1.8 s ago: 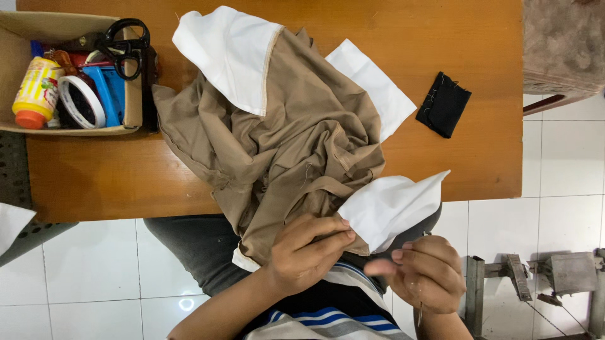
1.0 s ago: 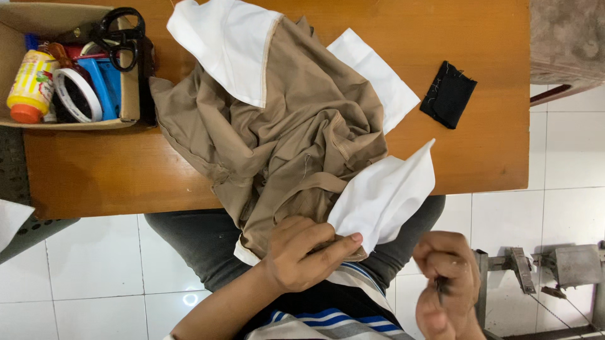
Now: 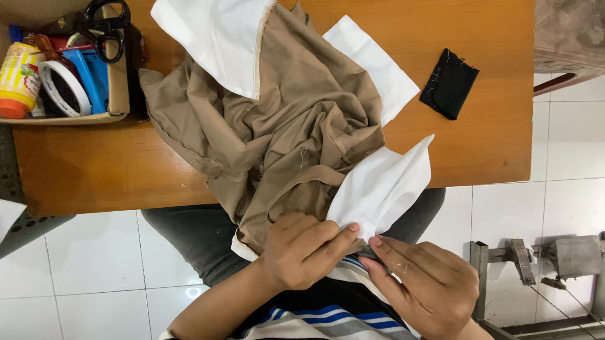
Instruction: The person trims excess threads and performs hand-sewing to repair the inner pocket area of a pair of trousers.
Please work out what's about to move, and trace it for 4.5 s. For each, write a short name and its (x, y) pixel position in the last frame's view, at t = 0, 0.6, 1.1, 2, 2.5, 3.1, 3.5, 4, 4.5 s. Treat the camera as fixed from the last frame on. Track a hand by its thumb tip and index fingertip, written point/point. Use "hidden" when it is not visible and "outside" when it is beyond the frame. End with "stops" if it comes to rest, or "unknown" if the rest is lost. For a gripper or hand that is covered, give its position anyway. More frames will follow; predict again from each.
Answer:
small black thread snips: (372, 256) (367, 242) (365, 242) (371, 251) (368, 248) (368, 247) (366, 244) (364, 246) (374, 244)
left hand: (354, 228)/(354, 228) (352, 226)/(353, 218) (356, 228)/(352, 217) (361, 235)/(355, 233) (358, 238)/(356, 231) (352, 230)/(351, 229) (359, 240)/(357, 231) (361, 239)/(354, 233) (356, 234)/(346, 234)
right hand: (363, 255)/(375, 245) (360, 241)/(369, 235) (360, 242)/(369, 235) (365, 262)/(369, 239) (363, 258)/(367, 237) (361, 258)/(368, 242) (363, 253)/(369, 234) (360, 256)/(367, 238) (364, 251)/(378, 238)

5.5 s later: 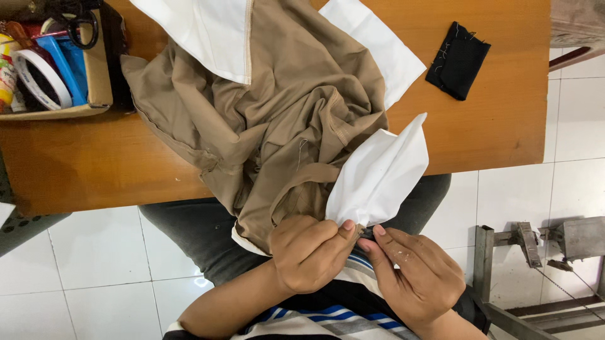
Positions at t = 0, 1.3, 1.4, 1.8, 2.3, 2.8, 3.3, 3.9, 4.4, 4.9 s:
small black thread snips: (370, 234) (365, 230) (367, 230) (382, 248) (401, 249) (381, 240) (367, 235) stops
left hand: (352, 221)/(342, 236) (352, 218)/(344, 225) (352, 217)/(343, 227) (348, 217)/(342, 231) (355, 222)/(345, 229) (352, 217)/(343, 225) (351, 219)/(344, 222) (359, 229)/(347, 232) stops
right hand: (362, 237)/(376, 232) (359, 231)/(372, 229) (360, 233)/(376, 229) (358, 234)/(364, 224) (384, 234)/(386, 234) (375, 236)/(383, 222) (363, 239)/(371, 227) (370, 249)/(370, 230) stops

